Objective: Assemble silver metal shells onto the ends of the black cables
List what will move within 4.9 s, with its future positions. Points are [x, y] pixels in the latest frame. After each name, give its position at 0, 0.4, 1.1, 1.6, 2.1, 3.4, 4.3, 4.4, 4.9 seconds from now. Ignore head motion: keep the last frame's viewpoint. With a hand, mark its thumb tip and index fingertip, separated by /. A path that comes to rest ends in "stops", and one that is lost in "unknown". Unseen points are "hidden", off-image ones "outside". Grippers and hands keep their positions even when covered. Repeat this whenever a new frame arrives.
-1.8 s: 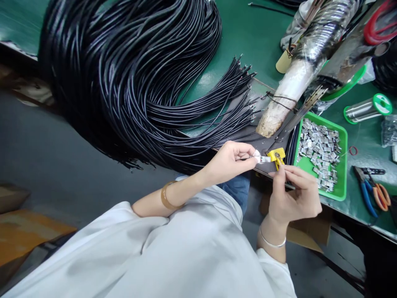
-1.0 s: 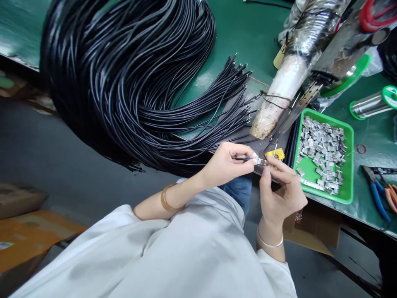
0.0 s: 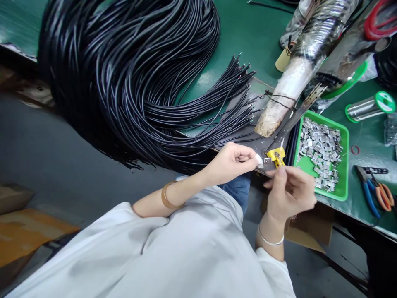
single black cable: [246, 158] [246, 156] [247, 154] [245, 180] hidden [241, 162] [244, 160] [243, 162] [245, 164]
silver metal shell: [266, 161] [266, 157] [267, 155] [260, 185] hidden [262, 167] [269, 162] [265, 161] [262, 160]
left hand: [264, 165]/[252, 171] [261, 156]/[254, 167] [263, 154]/[255, 165] [250, 183]/[244, 190] [248, 151]/[248, 152] [261, 171]/[255, 170] [264, 168]/[254, 165] [265, 171]/[254, 168] [260, 168]/[258, 171]
right hand: [278, 169]/[283, 168] [266, 165]/[270, 164] [262, 165]/[266, 168] [303, 168]/[313, 170] [315, 183]/[332, 179] [263, 167]/[267, 174] [271, 169]/[271, 168] [266, 168]/[266, 166] [262, 167]/[262, 164]

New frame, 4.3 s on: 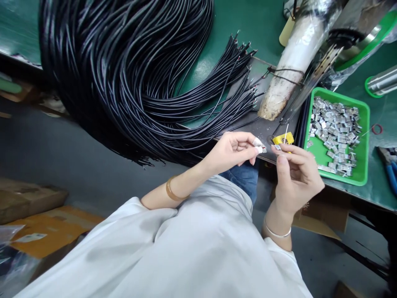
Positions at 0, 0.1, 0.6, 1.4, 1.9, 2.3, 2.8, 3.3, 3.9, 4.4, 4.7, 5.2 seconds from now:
single black cable: [248, 148] [248, 150] [250, 152] [249, 155] [247, 151] [249, 145] [252, 140] [252, 139] [254, 141] [251, 141] [252, 142] [249, 137]
silver metal shell: [276, 148] [272, 147] [268, 146] [268, 145] [271, 150] [269, 144] [275, 138] [275, 139] [276, 140] [273, 142] [273, 142] [273, 138]
left hand: [270, 154]/[259, 152] [271, 157]/[260, 155] [267, 155]/[264, 159] [270, 158]/[262, 163] [265, 156]/[260, 158] [269, 148]/[265, 152] [268, 141]/[268, 144] [267, 143]/[266, 147] [267, 145]/[268, 148] [263, 146]/[262, 149] [267, 145]/[263, 150] [264, 142]/[269, 145]
right hand: [279, 155]/[278, 154] [273, 155]/[273, 153] [269, 154]/[268, 150] [269, 156]/[269, 155] [274, 160]/[277, 160] [269, 157]/[273, 158] [271, 151]/[276, 151] [272, 148]/[275, 148] [272, 146]/[275, 146] [270, 151]/[274, 154] [271, 150]/[275, 147] [269, 148]/[272, 148]

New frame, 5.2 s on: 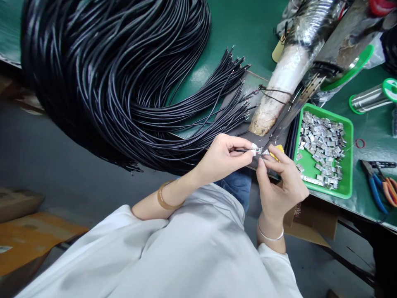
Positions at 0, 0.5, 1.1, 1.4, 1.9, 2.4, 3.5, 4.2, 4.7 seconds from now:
single black cable: [241, 150] [243, 153] [248, 171] [245, 170] [240, 160] [243, 153] [215, 150] [235, 172] [235, 172]
silver metal shell: [263, 151] [263, 153] [265, 170] [263, 169] [264, 164] [264, 154] [234, 153] [258, 171] [258, 171]
thin solder wire: hidden hidden [280, 143] [280, 144] hidden hidden hidden [271, 143] [271, 143]
left hand: [255, 155]/[259, 158] [255, 160]/[260, 161] [252, 173]/[259, 171] [250, 171]/[256, 174] [259, 168]/[254, 170] [260, 157]/[254, 162] [231, 149]/[223, 155] [211, 156]/[212, 153] [209, 175]/[211, 172]
right hand: [260, 161]/[262, 162] [259, 163]/[262, 165] [275, 161]/[277, 166] [272, 162]/[274, 166] [284, 169]/[288, 166] [261, 162]/[264, 162] [274, 191]/[270, 183] [210, 171]/[209, 166] [215, 187]/[213, 186]

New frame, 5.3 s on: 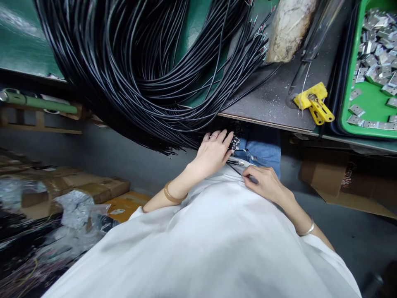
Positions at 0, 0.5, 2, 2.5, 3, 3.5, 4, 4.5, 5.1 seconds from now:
black cable with silver shell: hidden hidden [263, 43] [254, 46] [256, 54] [277, 121] [278, 119] [279, 115] [279, 102]
left hand: [232, 148]/[233, 133] [224, 169]/[222, 164] [317, 31]/[297, 46] [319, 29]/[294, 52] [306, 49]/[288, 50] [286, 123]/[277, 129] [284, 122]/[281, 125] [283, 118]/[280, 122] [284, 103]/[286, 109]
right hand: [245, 177]/[244, 179] [233, 189]/[235, 192] [314, 125]/[307, 123] [325, 121]/[320, 116] [320, 121]/[317, 116] [334, 127]/[334, 124] [299, 123]/[303, 123] [300, 116]/[305, 114] [294, 113]/[299, 110]

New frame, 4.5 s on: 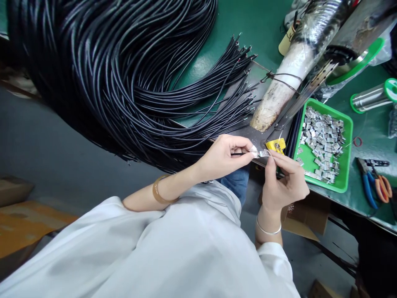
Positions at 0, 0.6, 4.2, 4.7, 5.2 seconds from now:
large bundle of black cables: [115, 73] [115, 73] [134, 123] [97, 100] [44, 42]
black cable with silver shell: [254, 154] [255, 145] hidden hidden hidden
left hand: [257, 158]/[255, 160] [259, 147]/[259, 150] [206, 192]/[210, 202] [202, 187]/[206, 195] unknown
right hand: [268, 159]/[271, 159] [264, 155]/[267, 155] [305, 162]/[308, 164] [301, 161]/[306, 165] [320, 164]/[325, 168]

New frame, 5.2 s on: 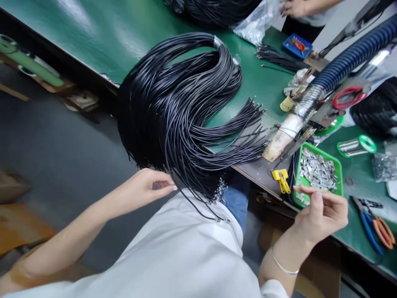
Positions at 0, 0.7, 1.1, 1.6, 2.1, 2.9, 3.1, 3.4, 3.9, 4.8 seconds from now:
large bundle of black cables: [177, 112] [177, 112] [177, 112] [179, 105] [177, 99] [182, 97] stops
right hand: [313, 191]/[317, 195] [310, 186]/[314, 189] [312, 185]/[313, 189] [309, 185]/[311, 188] [308, 184]/[310, 188] [330, 211]/[328, 213] [323, 208]/[336, 203] [320, 192]/[323, 195] [306, 188]/[311, 192] [305, 186]/[308, 190]

